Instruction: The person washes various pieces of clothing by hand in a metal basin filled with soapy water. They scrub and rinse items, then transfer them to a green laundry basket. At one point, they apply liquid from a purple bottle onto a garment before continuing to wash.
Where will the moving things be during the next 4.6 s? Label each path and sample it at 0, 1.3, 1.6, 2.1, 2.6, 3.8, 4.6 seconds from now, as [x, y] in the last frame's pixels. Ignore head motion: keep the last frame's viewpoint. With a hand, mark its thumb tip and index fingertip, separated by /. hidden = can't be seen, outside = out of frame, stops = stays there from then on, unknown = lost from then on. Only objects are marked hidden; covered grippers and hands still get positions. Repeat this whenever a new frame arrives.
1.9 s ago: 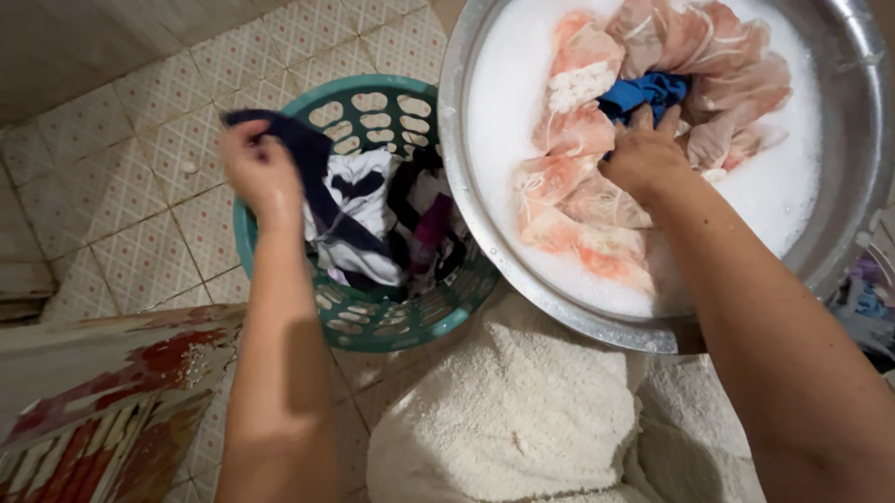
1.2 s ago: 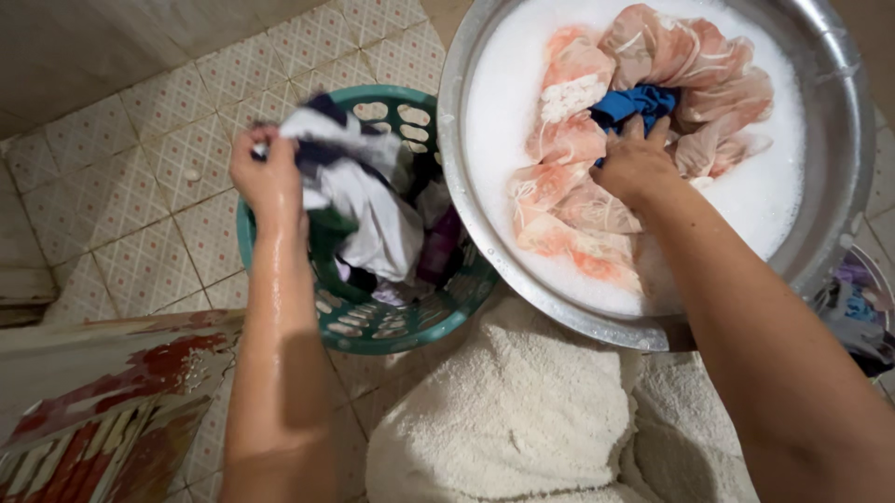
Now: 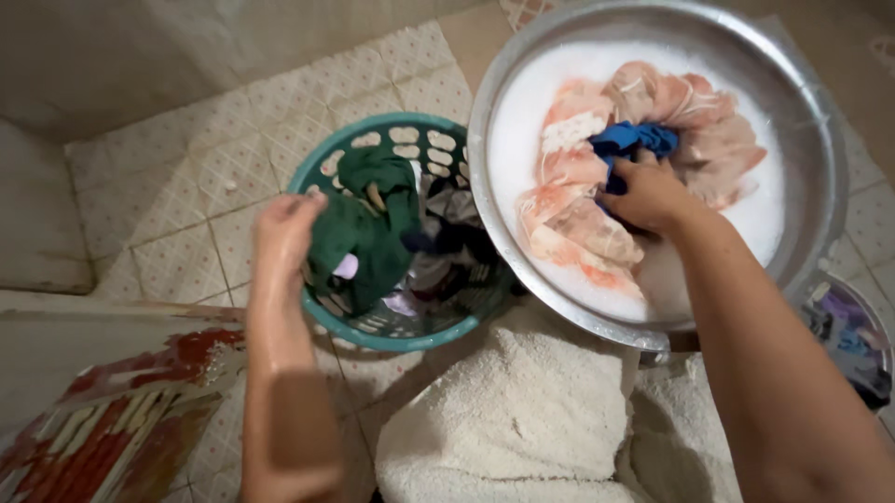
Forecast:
pink and white garment: [576, 175] [576, 175] [576, 175] [576, 175] [576, 175] [576, 175] [695, 200]
blue cloth: [632, 142] [789, 154] stops
dark green garment: [361, 231] [505, 188] [549, 219] [668, 177] [623, 136] [627, 167] [627, 167]
black garment: hidden [608, 170] [635, 168] [631, 131] [660, 170] hidden hidden
left hand: [319, 197]/[317, 198] [541, 234]/[552, 197] [562, 194]/[572, 138] [500, 123]/[501, 114] [625, 175]/[595, 126] [607, 199]/[595, 144] [648, 166]/[631, 140]
right hand: [597, 200]/[606, 167] [596, 299]/[592, 229] [601, 240]/[617, 222] [696, 177]/[695, 170] [631, 210]/[666, 172] [628, 211]/[645, 205] [699, 146]/[689, 150]

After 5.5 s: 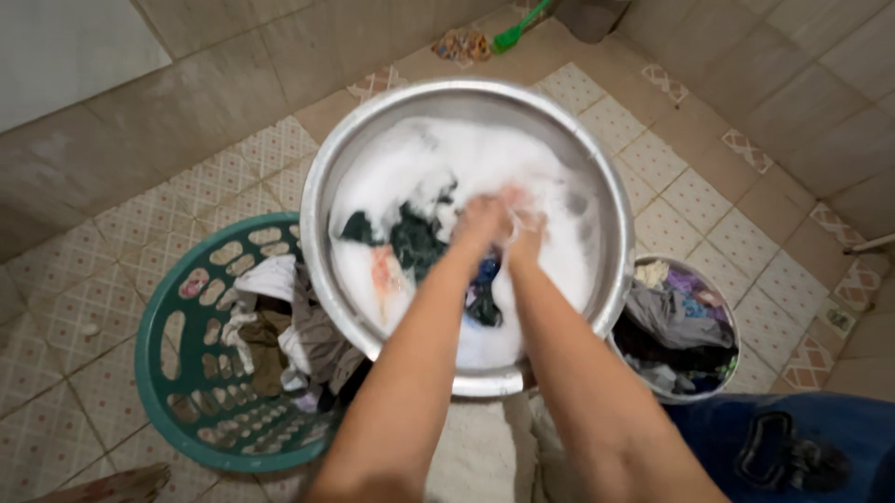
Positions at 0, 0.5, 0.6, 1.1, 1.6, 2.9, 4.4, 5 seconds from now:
pink and white garment: [515, 207] [484, 213] [476, 211] [490, 200] [507, 219] [494, 199] [540, 174] [499, 208]
left hand: [497, 200]/[492, 204] [457, 197]/[477, 207] [471, 192]/[484, 203] [496, 225]/[471, 198] [543, 288]/[527, 242] [458, 193]/[482, 200] [495, 158]/[501, 112] [451, 160]/[472, 158]
right hand: [500, 200]/[509, 193] [451, 203]/[460, 220] [461, 188]/[461, 210] [505, 212]/[507, 208] [525, 209]/[521, 209] [453, 222]/[468, 229] [555, 198]/[527, 207] [546, 168]/[496, 157]

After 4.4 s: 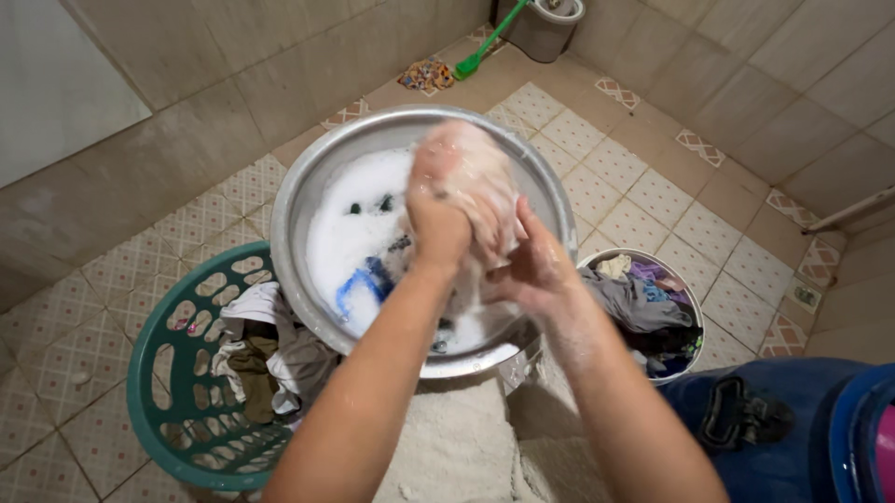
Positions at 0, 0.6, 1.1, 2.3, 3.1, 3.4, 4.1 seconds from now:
pink and white garment: [468, 182] [440, 216] [473, 220] [685, 230] [633, 313] stops
blue cloth: hidden hidden hidden hidden hidden [459, 243] [437, 259]
left hand: [443, 173]/[444, 132] [409, 179]/[429, 175] [429, 184]/[452, 181] [512, 242]/[507, 215] [447, 270]/[445, 271] [479, 227]/[472, 221] [443, 206]/[459, 217]
right hand: [506, 204]/[484, 214] [490, 177]/[446, 172] [526, 187]/[486, 181] [741, 210]/[720, 204] [637, 271]/[642, 259] [487, 227]/[491, 188] [421, 194]/[436, 216]

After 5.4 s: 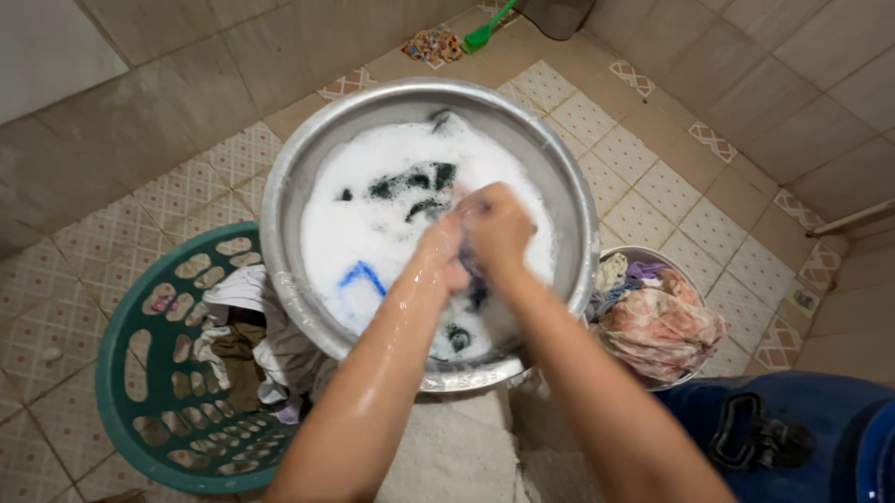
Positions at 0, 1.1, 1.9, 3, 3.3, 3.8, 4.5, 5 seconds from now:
blue cloth: [471, 258] [436, 224] [436, 223] [474, 248] [498, 253] [468, 256] [518, 206] [500, 205]
left hand: [466, 207]/[484, 215] [404, 240]/[403, 231] [486, 242]/[477, 224] [422, 203]/[439, 199] [460, 199]/[476, 209] [462, 272]/[469, 243] [544, 228]/[495, 183] [479, 172]/[488, 186]
right hand: [465, 190]/[484, 215] [454, 237]/[463, 224] [435, 212]/[439, 214] [383, 252]/[399, 260] [412, 218]/[437, 238] [489, 267]/[484, 244] [523, 177]/[490, 192] [490, 196]/[502, 216]

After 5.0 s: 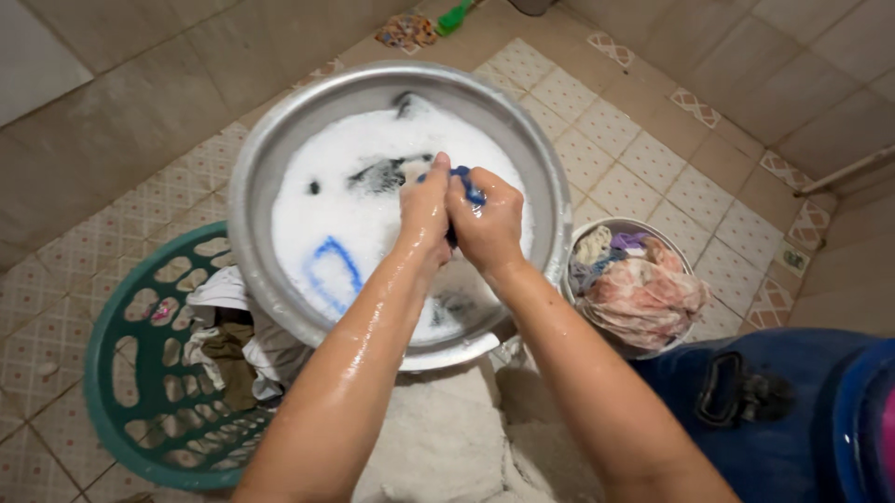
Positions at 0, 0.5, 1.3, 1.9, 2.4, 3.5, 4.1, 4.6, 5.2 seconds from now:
blue cloth: [463, 189] [630, 248] [637, 266] stops
dark green garment: [385, 175] [389, 170] [433, 184] [429, 191] [424, 210] [398, 174] [433, 216] [435, 148] [471, 116]
left hand: [443, 157]/[454, 171] [438, 171]/[426, 159] [434, 139]/[433, 120] [380, 155]/[394, 176] [400, 234]/[399, 234] [422, 171]/[434, 185] [421, 264]/[414, 239] [447, 187]/[410, 125] [483, 159]/[443, 85]
right hand: [452, 179]/[466, 199] [643, 234]/[664, 221] [433, 216]/[438, 164] [449, 146]/[459, 156] [450, 260]/[449, 219] [393, 188]/[408, 188] [439, 257]/[421, 225] [482, 108]/[465, 104] [479, 80]/[470, 72]

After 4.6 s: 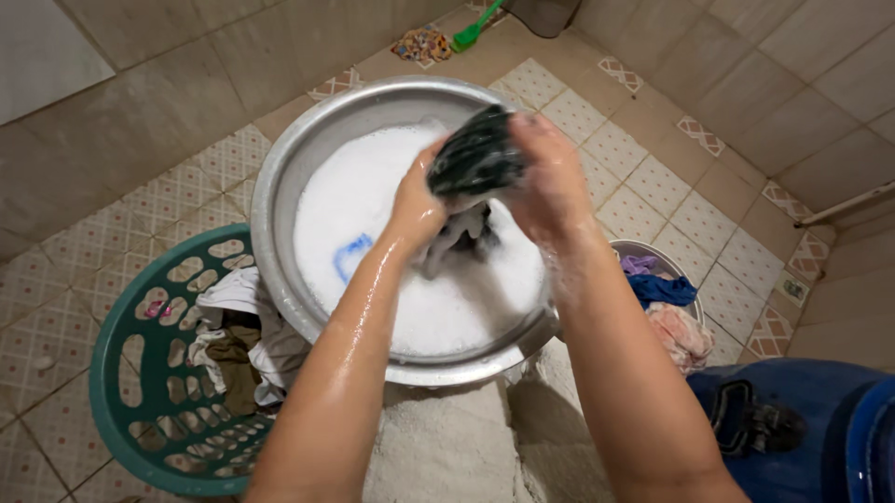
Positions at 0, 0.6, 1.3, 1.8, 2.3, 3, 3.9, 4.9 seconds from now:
dark green garment: [475, 161] [522, 132] [503, 210] [522, 209] [667, 254] [635, 260] stops
black garment: [475, 240] [475, 240] [475, 240] [475, 240] [445, 192] [508, 185] [436, 209] [460, 236]
left hand: [479, 199]/[447, 135] [522, 174]/[490, 99] [525, 202]/[509, 189] [500, 175]/[514, 182] [488, 245]/[476, 208] [525, 135]/[536, 112] [389, 167]/[413, 182] [444, 202]/[470, 204]
right hand: [523, 124]/[505, 118] [528, 98]/[515, 88] [516, 149]/[503, 156] [514, 178]/[515, 196] [684, 215]/[703, 215] [484, 221]/[492, 176] [466, 179]/[484, 171] [421, 165]/[445, 196]

